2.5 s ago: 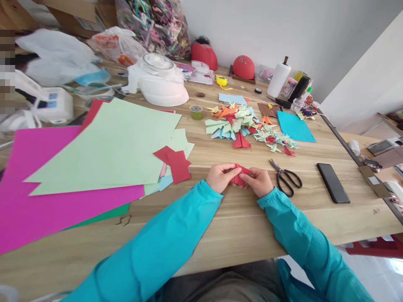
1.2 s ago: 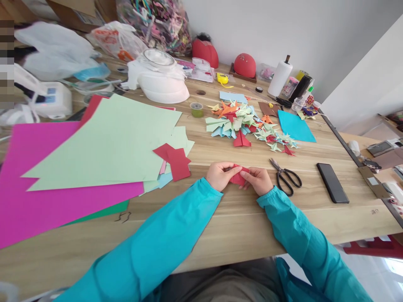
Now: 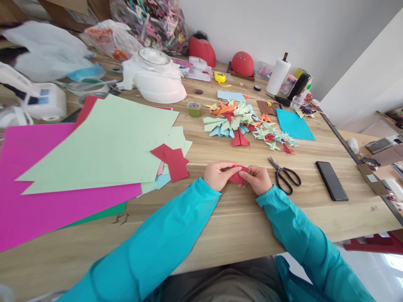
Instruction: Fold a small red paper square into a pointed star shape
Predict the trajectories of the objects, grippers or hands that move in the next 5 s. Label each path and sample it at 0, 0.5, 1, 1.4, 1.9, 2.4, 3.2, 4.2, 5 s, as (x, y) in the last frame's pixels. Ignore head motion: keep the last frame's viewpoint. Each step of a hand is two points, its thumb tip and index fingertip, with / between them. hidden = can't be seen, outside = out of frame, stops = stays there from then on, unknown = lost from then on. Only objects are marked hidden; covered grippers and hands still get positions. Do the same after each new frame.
small folded red paper square: (238, 175) (237, 177) (236, 177) (238, 176) (237, 180) (237, 176) (239, 175) (236, 166) (245, 170)
left hand: (242, 168)/(241, 167) (242, 168)/(241, 168) (236, 161)/(237, 171) (244, 169)/(239, 169) (243, 171)/(242, 174) (238, 162)/(239, 169) (244, 164)/(242, 163) (235, 151)/(236, 157) (246, 165)/(245, 169)
right hand: (239, 172)/(241, 178) (238, 175)/(241, 180) (238, 175)/(240, 180) (241, 173)/(242, 177) (239, 176)/(240, 179) (241, 174)/(242, 178) (240, 168)/(239, 174) (236, 171)/(239, 172) (248, 160)/(246, 165)

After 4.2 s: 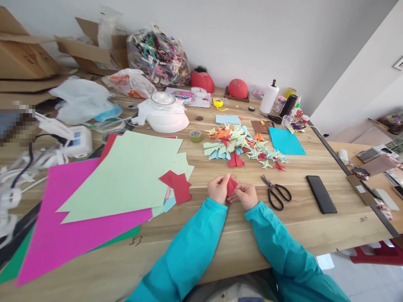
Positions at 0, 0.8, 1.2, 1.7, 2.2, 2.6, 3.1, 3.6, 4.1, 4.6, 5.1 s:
small folded red paper square: (232, 186) (240, 189) (239, 193) (241, 191) (246, 186) (243, 187) (243, 190) (243, 187) stops
left hand: (230, 173)/(232, 177) (240, 185)/(240, 188) (242, 187)/(240, 194) (240, 189)/(238, 196) (235, 189)/(234, 195) (241, 188)/(239, 194) (242, 191)/(239, 197) (241, 187)/(238, 193) (243, 187)/(240, 194) (244, 188)/(239, 195) (241, 185)/(238, 193)
right hand: (232, 191)/(234, 192) (242, 181)/(241, 184) (239, 182)/(240, 189) (242, 180)/(242, 188) (248, 175)/(249, 184) (244, 177)/(245, 185) (242, 180)/(243, 188) (247, 176)/(245, 187) stops

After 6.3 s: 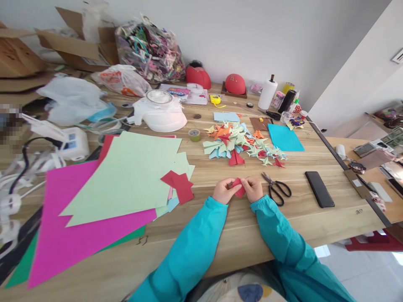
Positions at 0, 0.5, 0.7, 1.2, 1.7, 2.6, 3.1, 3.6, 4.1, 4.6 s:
left hand: (243, 185)/(239, 188) (237, 179)/(238, 182) (238, 181)/(238, 180) (238, 182)/(237, 177) (237, 182)/(236, 177) (240, 182)/(239, 180) (238, 181)/(236, 180) (240, 183)/(238, 183) stops
right hand: (242, 179)/(244, 189) (237, 184)/(237, 188) (240, 180)/(243, 182) (241, 182)/(240, 179) (241, 182)/(240, 178) (242, 181)/(240, 178) (242, 181)/(241, 182) (242, 180)/(242, 185) stops

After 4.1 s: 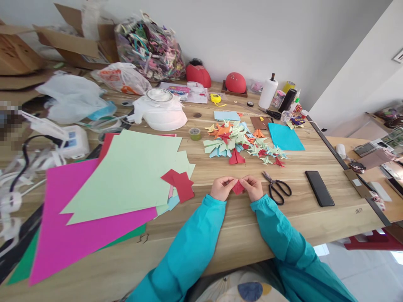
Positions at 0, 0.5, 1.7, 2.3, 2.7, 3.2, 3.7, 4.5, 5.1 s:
small folded red paper square: (238, 187) (238, 189) (240, 196) (242, 196) (243, 197) (242, 193) stops
left hand: (238, 180)/(238, 182) (239, 181)/(238, 184) (242, 187)/(238, 192) (241, 187)/(235, 192) (242, 190)/(234, 195) (240, 186)/(237, 191) (240, 183)/(237, 189) (244, 189)/(240, 191) (240, 185)/(239, 191)
right hand: (241, 180)/(241, 184) (240, 182)/(241, 186) (239, 186)/(241, 194) (241, 186)/(247, 195) (242, 187)/(247, 196) (243, 182)/(244, 192) (238, 188)/(243, 192) (241, 180)/(239, 192) (239, 183)/(242, 193)

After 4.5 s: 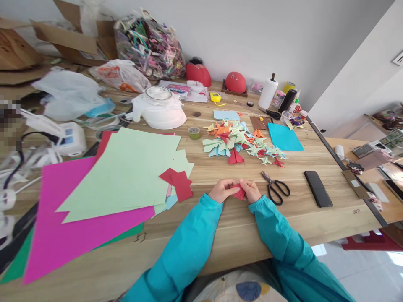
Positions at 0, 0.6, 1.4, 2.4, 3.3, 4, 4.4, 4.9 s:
small folded red paper square: (239, 192) (238, 194) (240, 193) (240, 188) (235, 184) (240, 178) (236, 178) (237, 180)
left hand: (243, 189)/(238, 191) (239, 185)/(238, 191) (240, 185)/(236, 193) (238, 181)/(237, 188) (233, 177)/(234, 177) (241, 183)/(238, 172) (237, 179)/(237, 173) (236, 178)/(235, 174)
right hand: (240, 180)/(238, 192) (238, 183)/(240, 193) (240, 181)/(244, 193) (244, 178)/(243, 188) (238, 184)/(240, 182) (239, 181)/(240, 179) (237, 184)/(237, 180) (240, 180)/(241, 173)

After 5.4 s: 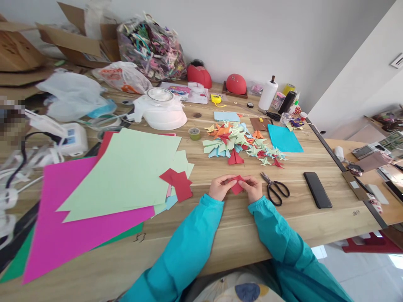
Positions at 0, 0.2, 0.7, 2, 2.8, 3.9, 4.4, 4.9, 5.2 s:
small folded red paper square: (237, 185) (237, 186) (237, 187) (237, 184) (237, 186) (236, 188) (241, 181) stops
right hand: (240, 182)/(241, 180) (239, 182)/(240, 180) (238, 183)/(239, 180) (241, 181)/(240, 176) (241, 181)/(241, 183) (240, 181)/(239, 183) (246, 176)/(245, 180) (247, 177)/(249, 173) (243, 179)/(240, 176)

